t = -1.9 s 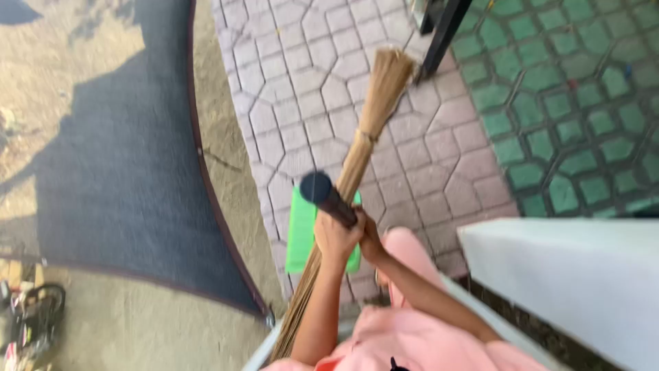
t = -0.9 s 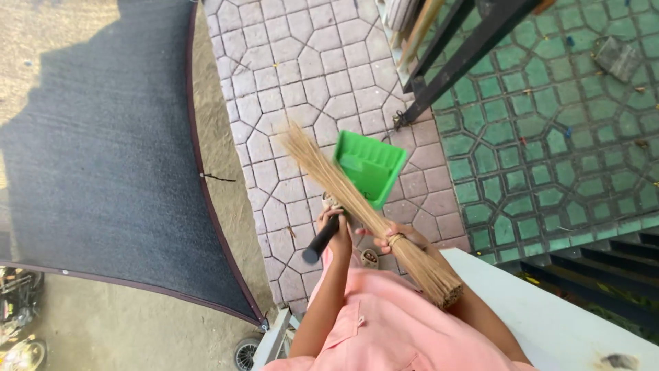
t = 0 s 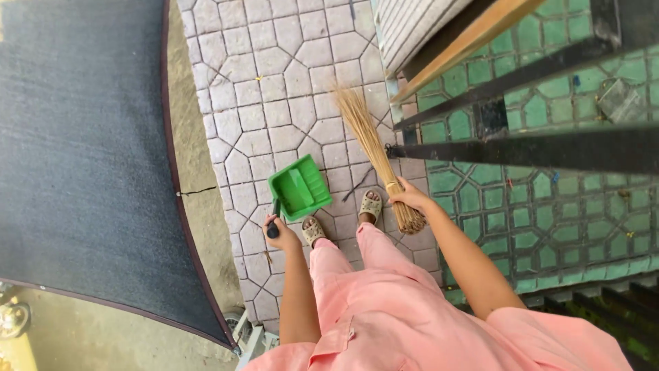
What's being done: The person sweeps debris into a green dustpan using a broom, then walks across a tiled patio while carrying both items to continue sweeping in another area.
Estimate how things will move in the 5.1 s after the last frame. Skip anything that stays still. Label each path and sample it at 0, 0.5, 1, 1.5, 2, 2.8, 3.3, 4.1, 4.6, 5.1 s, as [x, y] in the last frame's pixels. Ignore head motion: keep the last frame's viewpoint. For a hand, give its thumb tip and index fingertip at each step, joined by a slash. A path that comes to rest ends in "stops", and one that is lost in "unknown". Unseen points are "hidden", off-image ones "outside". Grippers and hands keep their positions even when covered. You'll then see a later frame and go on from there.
green long-handled dustpan: [298, 191] [300, 174] [292, 179] [276, 197] [271, 198] [261, 172] [258, 140] [247, 141] [246, 149] [253, 145]
straw stick broom: [377, 157] [378, 197] [364, 212] [332, 171] [346, 201] [318, 103] [321, 76] [266, 75] [267, 28] [291, 77]
left hand: [276, 218]/[274, 216] [302, 192]/[297, 190] [292, 210]/[289, 208] [273, 228]/[270, 228] [271, 223]/[269, 223] [259, 206]/[256, 207] [259, 167]/[256, 168] [261, 173]/[260, 176] [262, 176]/[261, 179] [267, 175]/[267, 178]
right hand: [390, 200]/[391, 178] [418, 243]/[410, 212] [398, 249]/[391, 218] [359, 216]/[359, 183] [394, 246]/[379, 209] [350, 147]/[346, 113] [376, 78]/[349, 61] [317, 75]/[292, 63] [328, 16]/outside [346, 64]/[314, 57]

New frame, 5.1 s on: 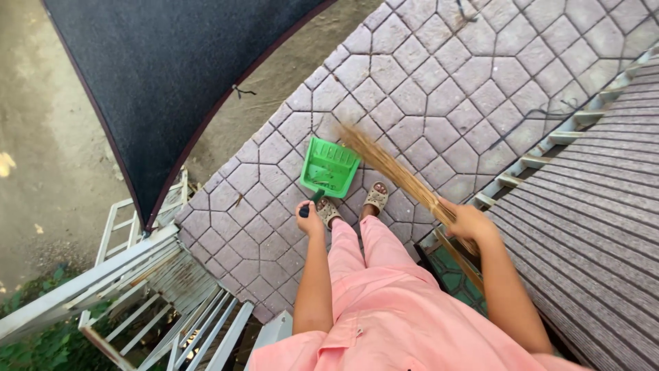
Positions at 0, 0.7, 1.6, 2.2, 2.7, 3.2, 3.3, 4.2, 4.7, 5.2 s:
green long-handled dustpan: [328, 170] [315, 183] [294, 209] [281, 220] [276, 223] [268, 233] [265, 238] [254, 246] [246, 253] [243, 264]
straw stick broom: [410, 184] [373, 138] [368, 216] [387, 257] [348, 251] [354, 210] [347, 200] [319, 233] [295, 257] [301, 295]
left hand: [311, 201]/[308, 202] [301, 219]/[298, 220] [285, 240]/[281, 238] [269, 254]/[264, 253] [272, 251]/[268, 250] [258, 271]/[254, 272] [258, 273]/[254, 273] [250, 281]/[246, 281] [250, 283]/[246, 283] [251, 294]/[247, 295]
right hand: [448, 236]/[439, 197] [406, 186]/[406, 166] [395, 275]/[398, 242] [430, 327]/[433, 274] [390, 312]/[386, 266] [393, 282]/[395, 234] [374, 261]/[378, 221] [376, 288]/[360, 241] [351, 295]/[332, 258] [351, 340]/[331, 293]

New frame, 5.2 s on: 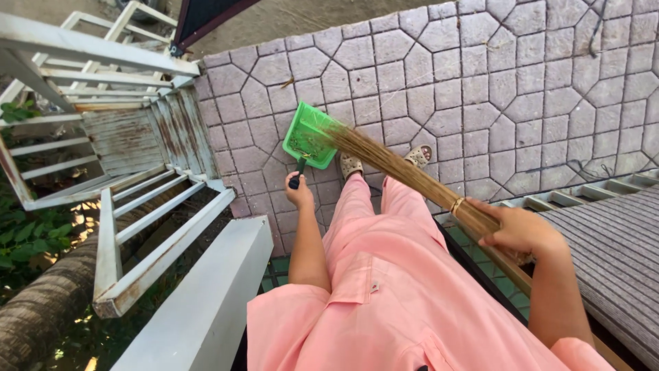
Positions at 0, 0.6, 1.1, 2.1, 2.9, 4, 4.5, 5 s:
green long-handled dustpan: [311, 139] [311, 144] [305, 141] [303, 144] [301, 151] [291, 165] stops
straw stick broom: [427, 189] [426, 149] [433, 146] [359, 95] [375, 119] [352, 165] [336, 149] [346, 173]
left hand: [302, 174]/[297, 172] [309, 180]/[300, 177] [311, 179]/[300, 176] [304, 181]/[297, 178] [303, 195]/[297, 192] [298, 205]/[299, 206] [302, 205]/[302, 206] [297, 203]/[297, 203]
right hand: [482, 247]/[468, 199] [487, 200]/[468, 157] [494, 195]/[477, 151] [402, 165]/[402, 127] [447, 163]/[428, 122] [423, 200]/[396, 170] [387, 193]/[377, 167] [369, 220]/[376, 195]

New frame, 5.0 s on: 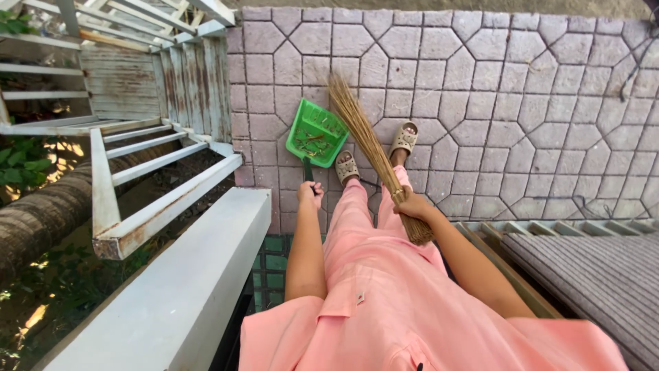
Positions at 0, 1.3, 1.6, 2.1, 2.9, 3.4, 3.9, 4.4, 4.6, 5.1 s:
green long-handled dustpan: [316, 137] [328, 129] [325, 124] [352, 118] [365, 126] [373, 122] [391, 135] [393, 149] [389, 155] [366, 171]
straw stick broom: [377, 158] [405, 115] [402, 181] [426, 149] [419, 187] [472, 228] [411, 238] [447, 287] [451, 287] [388, 290]
left hand: [313, 181]/[312, 180] [319, 167]/[318, 168] [319, 166]/[317, 166] [322, 156]/[321, 158] [339, 160]/[338, 160] [336, 161]/[336, 160] [356, 161]/[358, 163] [348, 171]/[348, 171] [339, 179]/[339, 180] [331, 190]/[331, 191]
right hand: [393, 211]/[402, 187] [408, 180]/[421, 144] [429, 240]/[431, 196] [427, 205]/[445, 174] [417, 233]/[431, 206] [464, 304]/[475, 271] [407, 291]/[415, 264] [430, 350]/[442, 320] [423, 328]/[444, 308] [373, 346]/[393, 313]

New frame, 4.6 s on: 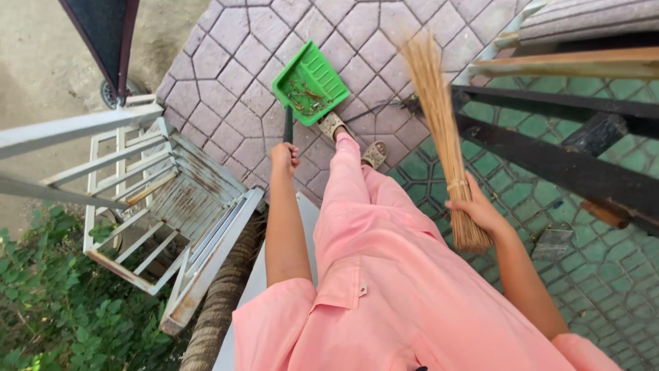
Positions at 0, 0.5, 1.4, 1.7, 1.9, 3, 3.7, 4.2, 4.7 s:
green long-handled dustpan: [309, 88] [312, 117] [314, 119] [311, 120] [305, 117] [263, 126] [259, 114] [257, 117] [267, 135]
straw stick broom: [447, 144] [400, 196] [401, 176] [396, 195] [426, 151] [326, 123] [325, 17] [336, 59] [279, 77]
left hand: [292, 146]/[292, 147] [302, 158]/[303, 159] [298, 166]/[299, 167] [286, 167]/[286, 168] [276, 170]/[276, 172] [260, 174]/[262, 176] [269, 168]/[272, 169] [277, 166]/[279, 168] [298, 174]/[303, 174]
right hand: [448, 205]/[462, 168] [421, 255]/[425, 212] [393, 228]/[411, 200] [414, 260]/[421, 220] [422, 218]/[440, 184] [345, 172]/[349, 136] [349, 79]/[353, 38] [399, 73]/[379, 48] [333, 87]/[310, 64]

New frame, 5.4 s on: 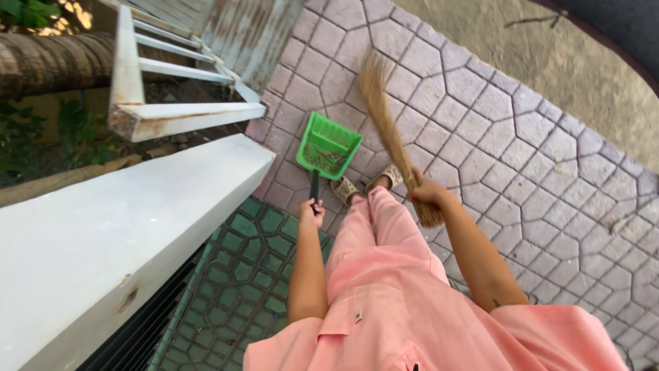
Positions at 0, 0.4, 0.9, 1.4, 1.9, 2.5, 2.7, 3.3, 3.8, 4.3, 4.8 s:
green long-handled dustpan: [327, 149] [319, 155] [320, 150] [319, 169] [316, 184] [315, 185] [314, 189] [314, 188] [313, 192] [302, 169] [312, 174]
straw stick broom: [391, 142] [421, 190] [390, 135] [380, 59] [391, 167] [342, 139] [386, 152] [365, 163] [320, 107] [345, 122] [379, 139]
left hand: [313, 195]/[314, 198] [306, 199]/[308, 201] [322, 190]/[324, 192] [334, 220]/[337, 220] [335, 222]/[338, 219] [346, 222]/[349, 222] [345, 225]/[347, 225] [343, 228]/[346, 227] [343, 225]/[345, 226] [340, 204]/[342, 205] [347, 213]/[350, 213]
right hand: [407, 198]/[413, 164] [458, 246]/[452, 203] [429, 168]/[413, 137] [443, 97]/[419, 56] [470, 169]/[428, 145] [397, 152]/[370, 127] [461, 154]/[420, 127] [431, 170]/[396, 147] [373, 127]/[344, 97] [407, 145]/[372, 111] [454, 155]/[408, 121]

